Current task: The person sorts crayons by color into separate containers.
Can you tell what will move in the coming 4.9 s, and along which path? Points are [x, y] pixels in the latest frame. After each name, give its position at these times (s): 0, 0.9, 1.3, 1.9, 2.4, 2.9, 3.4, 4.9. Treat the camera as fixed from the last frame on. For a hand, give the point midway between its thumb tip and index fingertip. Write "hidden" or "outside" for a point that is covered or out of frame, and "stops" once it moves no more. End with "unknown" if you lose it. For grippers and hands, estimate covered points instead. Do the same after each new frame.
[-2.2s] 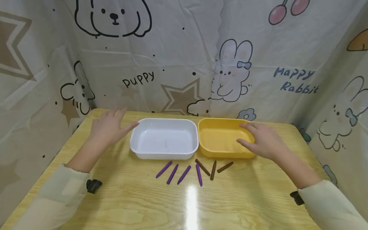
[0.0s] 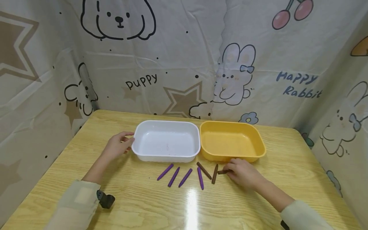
brown crayon: [224, 172] [215, 161] [202, 150] [184, 146] [175, 147] [169, 150] stops
right hand: [223, 171] [214, 161] [202, 151] [184, 147] [175, 146] [169, 149] [168, 150] [181, 145]

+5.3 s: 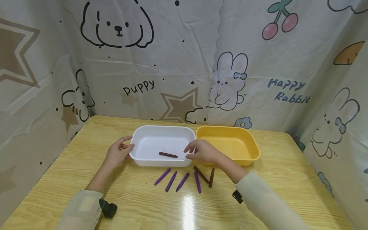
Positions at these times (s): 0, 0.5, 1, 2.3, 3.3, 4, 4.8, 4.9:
brown crayon: [212, 178] [212, 178] [212, 178] [212, 179] [211, 171] [203, 161] [190, 154] [188, 154]
right hand: [185, 154] [195, 165] [206, 173] [211, 177] [210, 172] [204, 162] [191, 155] [189, 155]

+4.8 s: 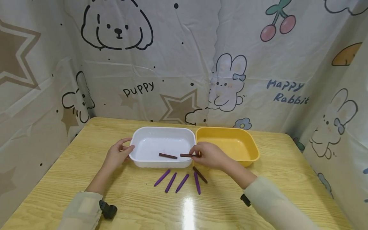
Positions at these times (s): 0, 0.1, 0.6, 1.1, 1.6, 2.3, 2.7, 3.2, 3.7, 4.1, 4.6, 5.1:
brown crayon: [190, 155] [187, 155] [179, 152] [173, 151] [171, 152] stops
right hand: [191, 156] [189, 156] [180, 153] [175, 152] [172, 153] [172, 152] [171, 152] [171, 152] [171, 151] [172, 149] [175, 149] [181, 148]

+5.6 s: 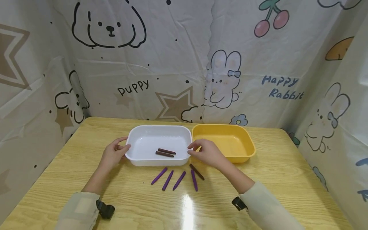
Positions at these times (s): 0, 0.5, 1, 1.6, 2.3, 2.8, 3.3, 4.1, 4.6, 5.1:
brown crayon: [197, 172] [197, 172] [197, 172] [196, 170] [195, 170] [196, 170] [196, 168] [195, 162] [195, 156] [188, 149]
right hand: [188, 150] [197, 161] [198, 168] [195, 169] [194, 170] [196, 170] [196, 168] [197, 163] [196, 157] [188, 150]

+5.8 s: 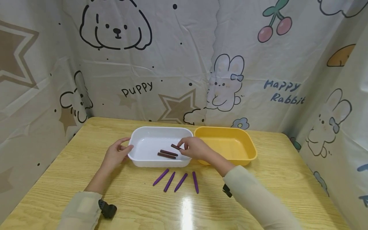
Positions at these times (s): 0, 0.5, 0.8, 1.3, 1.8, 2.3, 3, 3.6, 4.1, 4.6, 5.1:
brown crayon: [178, 148] [174, 148] [172, 148] stops
right hand: [179, 149] [174, 147] [172, 148] [170, 149] [170, 149] [170, 148] [168, 144] [175, 139] [192, 135] [209, 133] [230, 134]

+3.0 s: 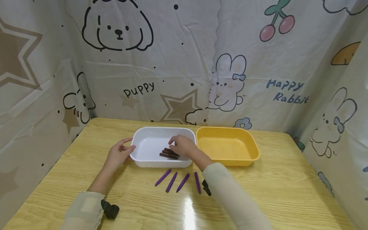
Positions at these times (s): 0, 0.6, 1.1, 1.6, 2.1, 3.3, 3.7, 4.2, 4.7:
right hand: [170, 145] [177, 140] [193, 135] [211, 133] [232, 134] [251, 141] stops

